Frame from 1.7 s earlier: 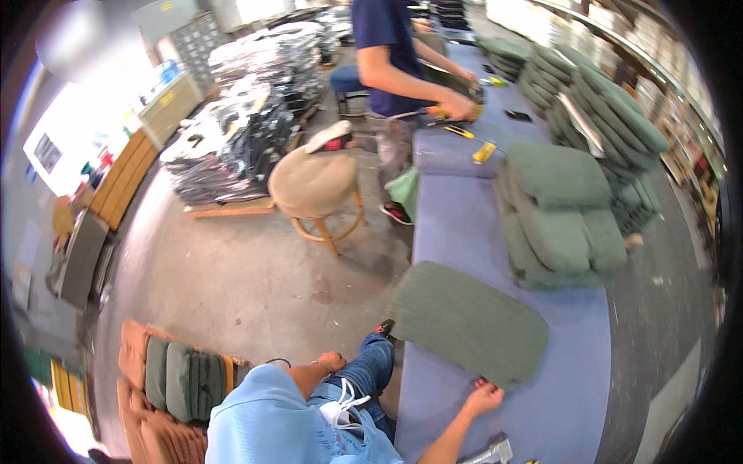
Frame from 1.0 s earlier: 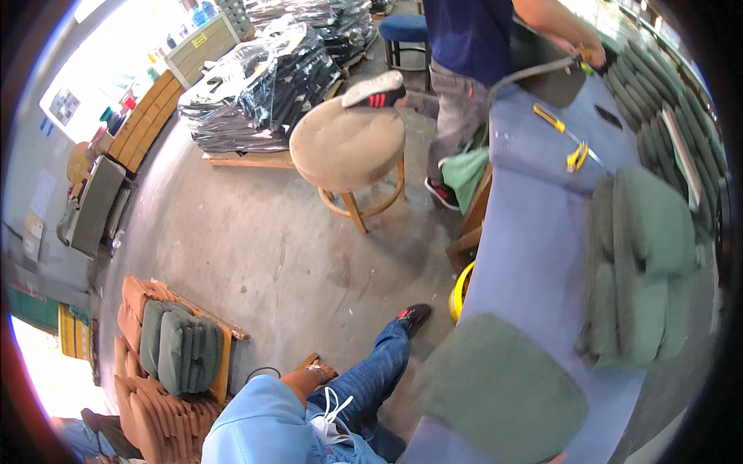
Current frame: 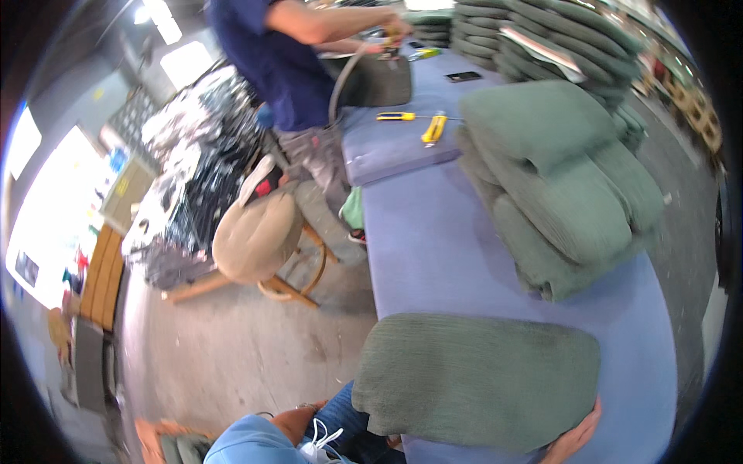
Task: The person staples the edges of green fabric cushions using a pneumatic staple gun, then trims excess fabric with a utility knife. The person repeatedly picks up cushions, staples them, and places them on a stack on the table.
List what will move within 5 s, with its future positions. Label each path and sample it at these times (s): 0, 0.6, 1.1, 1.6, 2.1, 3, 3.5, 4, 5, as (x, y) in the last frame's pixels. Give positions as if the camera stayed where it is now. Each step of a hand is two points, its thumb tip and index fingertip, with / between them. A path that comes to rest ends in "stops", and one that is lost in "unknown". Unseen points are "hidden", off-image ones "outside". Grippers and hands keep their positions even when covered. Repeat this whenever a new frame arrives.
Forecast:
green fabric cushion: (478, 378) (491, 368) (497, 360) (553, 332) (581, 361) (497, 371) (491, 359) (498, 350) (501, 348)
wooden stool with brown padded seat: (392, 443) (400, 418) (400, 411) stops
left hand: (353, 408)/(356, 402) (384, 354)/(385, 341) (336, 311)/(344, 297) unknown
right hand: (598, 412)/(595, 397) (593, 421)/(602, 406) (598, 406)/(604, 393) (590, 409)/(600, 396) (582, 416)/(588, 403) (588, 403)/(594, 390) (593, 401)/(599, 389) (599, 397)/(606, 385) (599, 396)/(604, 382)

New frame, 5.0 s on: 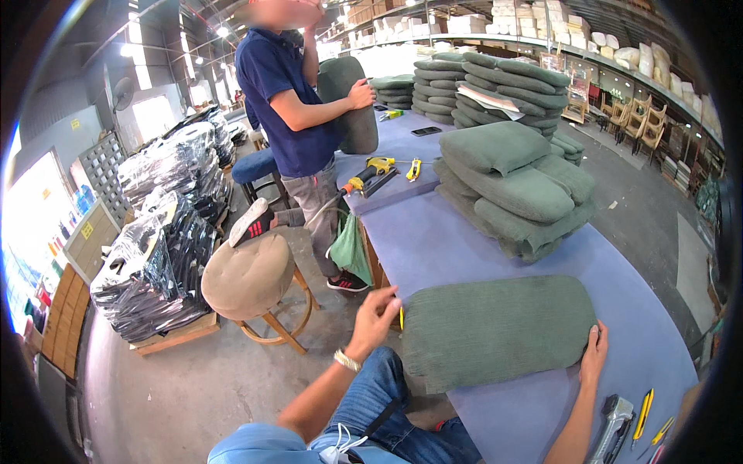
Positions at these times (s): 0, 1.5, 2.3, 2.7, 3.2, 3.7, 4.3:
green fabric cushion: (497, 331) (526, 337) (524, 338) (521, 337) (517, 341) (517, 337) (551, 300)
left hand: (397, 303)/(394, 290) (319, 448)/outside (319, 452)/outside outside (272, 414)/(343, 380) (443, 371)/(476, 343) (461, 314)/(470, 278)
right hand: (596, 328)/(595, 321) (618, 345)/(616, 343) (617, 343)/(617, 340) (615, 343)/(615, 340) (613, 353)/(620, 347) (470, 379)/(459, 387) (488, 279)/(499, 300)

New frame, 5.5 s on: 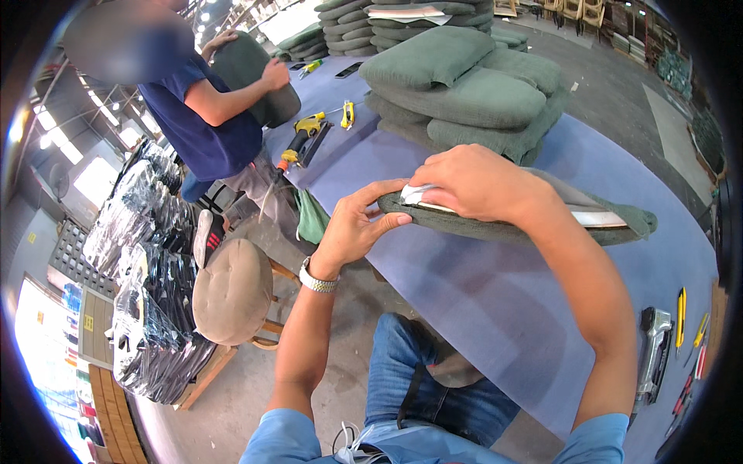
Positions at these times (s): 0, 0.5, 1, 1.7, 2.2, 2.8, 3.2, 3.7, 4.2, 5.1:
green fabric cushion: (511, 220) (519, 202) (512, 203) (507, 195) (511, 192) (506, 203) (511, 203) (504, 207) (503, 207) (514, 213)
left hand: (410, 220)/(404, 184) (400, 200)/(395, 178) (411, 173)/(406, 160) (412, 172)/(408, 160) (408, 165)/(403, 165) (407, 174)/(402, 177) (403, 180)/(399, 182) (404, 181)/(399, 181) (399, 185)/(396, 185) (394, 191)/(391, 188)
right hand: (426, 199)/(421, 187) (406, 188)/(412, 176) (427, 168)/(423, 153) (419, 160)/(425, 145) (422, 167)/(414, 151) (416, 169)/(420, 162) (417, 177)/(418, 173) (417, 182)/(414, 166) (409, 183)/(418, 167) (404, 183)/(409, 170)

